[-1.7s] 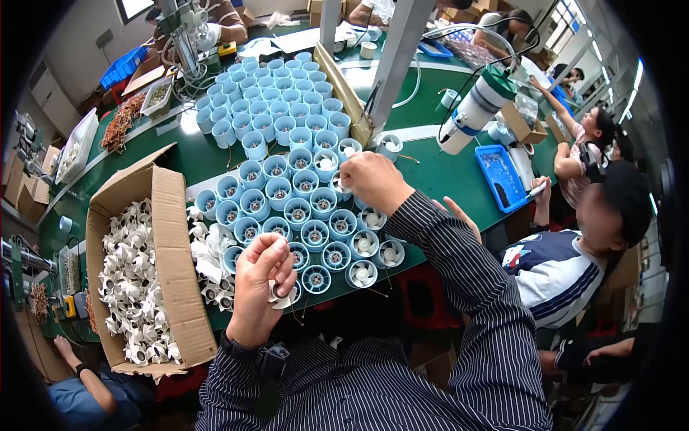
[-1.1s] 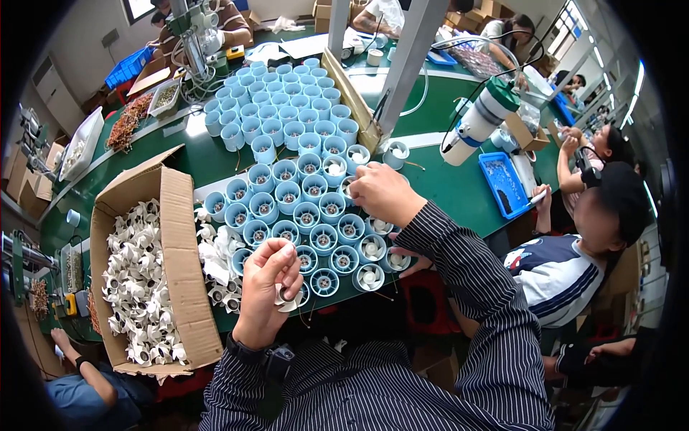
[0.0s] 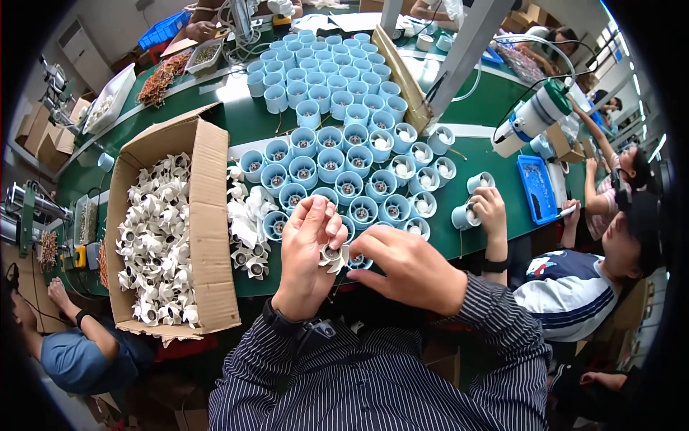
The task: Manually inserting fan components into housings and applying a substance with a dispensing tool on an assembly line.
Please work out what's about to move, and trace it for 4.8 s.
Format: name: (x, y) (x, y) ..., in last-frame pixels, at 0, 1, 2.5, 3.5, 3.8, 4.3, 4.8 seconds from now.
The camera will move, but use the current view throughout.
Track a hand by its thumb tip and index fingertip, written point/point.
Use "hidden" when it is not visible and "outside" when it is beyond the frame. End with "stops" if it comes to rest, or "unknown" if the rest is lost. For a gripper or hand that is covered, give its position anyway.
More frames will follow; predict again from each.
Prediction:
white fan impeller: (334, 258) (393, 208) (391, 212) (393, 212) (424, 216) hidden hidden
light blue fan housing: (394, 210) (394, 210) (394, 210) (392, 212) (421, 216) hidden hidden
light blue fan housing with white impeller: (400, 259) (400, 259) (400, 259) (403, 240) (423, 245) hidden hidden
left hand: (315, 199)/(324, 202) (367, 280)/(370, 265) (361, 268)/(355, 227) (358, 269)/(354, 227) unknown
right hand: (355, 270)/(358, 258) (406, 203)/(410, 201) (394, 212)/(400, 212) (411, 233)/(410, 225) (431, 230)/(433, 227) (441, 192)/(445, 169) (418, 187)/(417, 163)

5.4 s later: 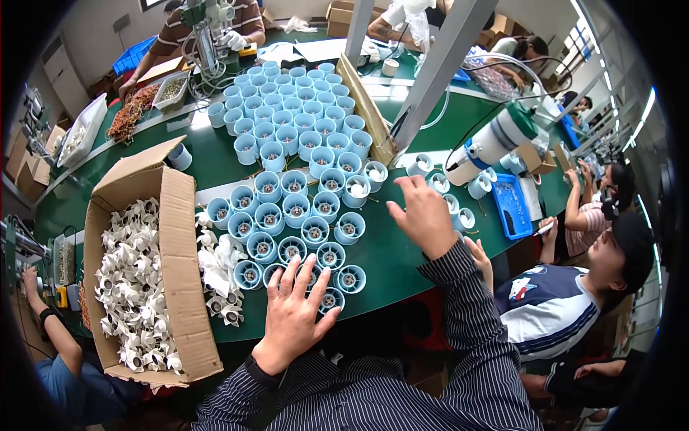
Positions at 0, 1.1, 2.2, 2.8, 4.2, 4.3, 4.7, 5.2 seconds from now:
bunch of white fan impellers: hidden hidden hidden hidden (291, 347) (293, 349) (275, 337) (279, 332)
white fan impeller: hidden hidden hidden hidden (308, 319) (324, 312) (334, 301) (330, 303)
left hand: (335, 311)/(327, 272) (338, 306)/(324, 268) (158, 258)/(151, 230) (157, 258)/(146, 235) (292, 326)/(313, 309) (294, 327)/(316, 312) (282, 325)/(291, 310) (287, 318)/(293, 307)
right hand: (394, 207)/(401, 186) (403, 225)/(405, 202) (388, 291)/(385, 279) (385, 291)/(382, 283) (333, 319)/(327, 318) (345, 302)/(345, 300) (348, 290)/(351, 287) (337, 303)/(341, 301)

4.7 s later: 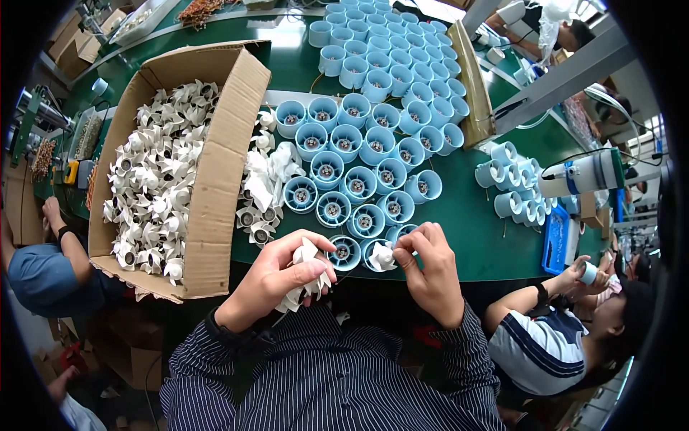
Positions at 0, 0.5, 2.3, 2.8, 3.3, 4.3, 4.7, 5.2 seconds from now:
bunch of white fan impellers: (305, 276) (311, 271) (306, 287) (316, 283) (325, 307) (324, 281) (325, 279) (321, 285)
white fan impeller: hidden hidden hidden hidden (389, 285) (407, 239) stops
left hand: (322, 265)/(332, 250) (329, 258)/(336, 248) (316, 269)/(329, 263) (334, 301)/(331, 273) (350, 317)/(355, 287) (330, 278)/(354, 261) (332, 270)/(360, 260) (326, 269)/(359, 252)
right hand: (398, 251)/(402, 248) (381, 260)/(387, 260) (356, 253)/(360, 253) (351, 259)/(354, 255) (403, 283)/(405, 276) (414, 240)/(415, 235) (352, 290)/(350, 276) (359, 290)/(351, 279)

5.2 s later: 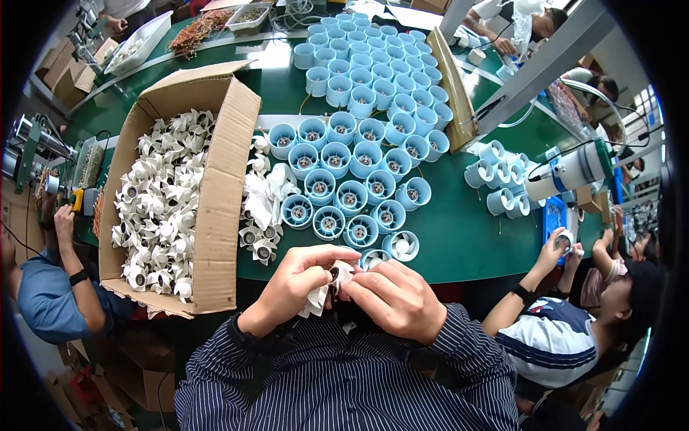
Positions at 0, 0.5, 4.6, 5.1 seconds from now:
bunch of white fan impellers: (322, 293) (291, 307) (292, 292) (291, 293)
white fan impeller: (341, 276) (361, 234) stops
left hand: (326, 277)/(356, 260) (307, 273)/(320, 293) (300, 273)/(311, 271) (301, 274)/(310, 273)
right hand: (358, 295)/(349, 285) (375, 224)/(378, 224) unknown

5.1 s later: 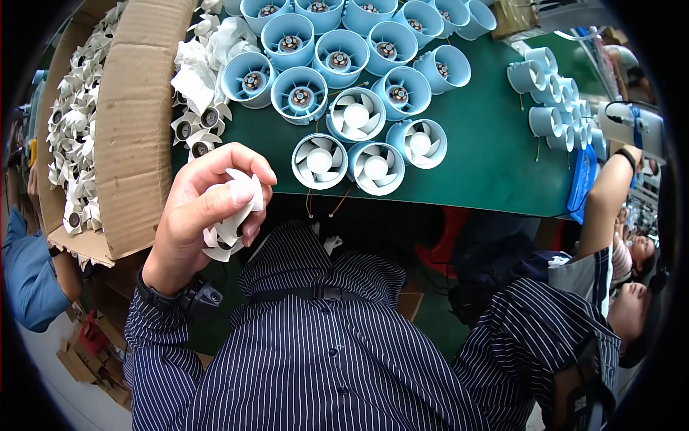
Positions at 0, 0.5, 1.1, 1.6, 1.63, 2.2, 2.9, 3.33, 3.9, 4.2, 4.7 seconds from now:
bunch of white fan impellers: (231, 215) (210, 220) (268, 225) (317, 240) (319, 239) (256, 242) (285, 243) (292, 260) hidden hidden hidden
white fan impeller: hidden hidden hidden hidden hidden hidden hidden (327, 204) (449, 74) (449, 76) (455, 72)
white fan impeller: hidden hidden hidden hidden hidden hidden hidden hidden (286, 211) (285, 216) (329, 195)
left hand: (243, 184)/(268, 178) (217, 184)/(237, 176) (290, 224)/(303, 186) (359, 280)/(379, 197) (358, 280)/(377, 199) (265, 193)/(287, 194) (309, 272)/(334, 190) (327, 202)/(360, 160) (283, 155)/(299, 150) (293, 195)/(312, 181) (343, 226)/(338, 124)

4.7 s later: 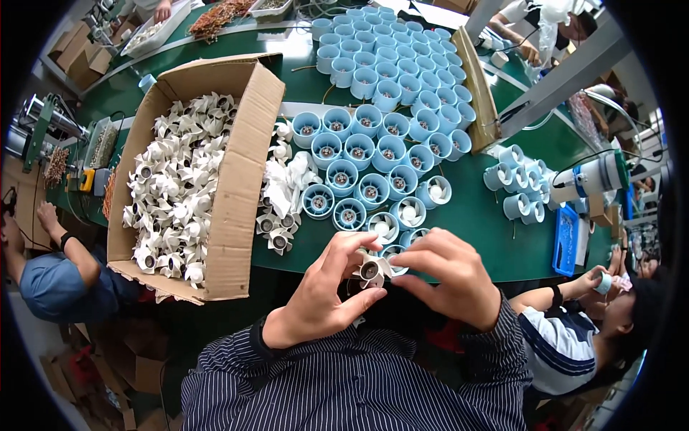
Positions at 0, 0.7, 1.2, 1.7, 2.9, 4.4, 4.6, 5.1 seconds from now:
white fan impeller: (372, 272) (352, 215) stops
bunch of white fan impellers: hidden hidden hidden hidden (191, 219) (324, 269) (328, 268) (345, 285)
left hand: (375, 292)/(376, 237) (290, 308)/(297, 296) (207, 289)/(204, 258) (220, 221)/(226, 180) (170, 219)/(182, 183) (311, 258)/(341, 237) (315, 258)/(348, 232) (349, 278)/(378, 241)
right hand: (403, 271)/(403, 259) (365, 212)/(367, 208) (364, 215)/(367, 210) (437, 267)/(439, 261) (423, 287)/(422, 278) (383, 189)/(385, 183) (382, 194)/(382, 184) (378, 260)/(369, 247)

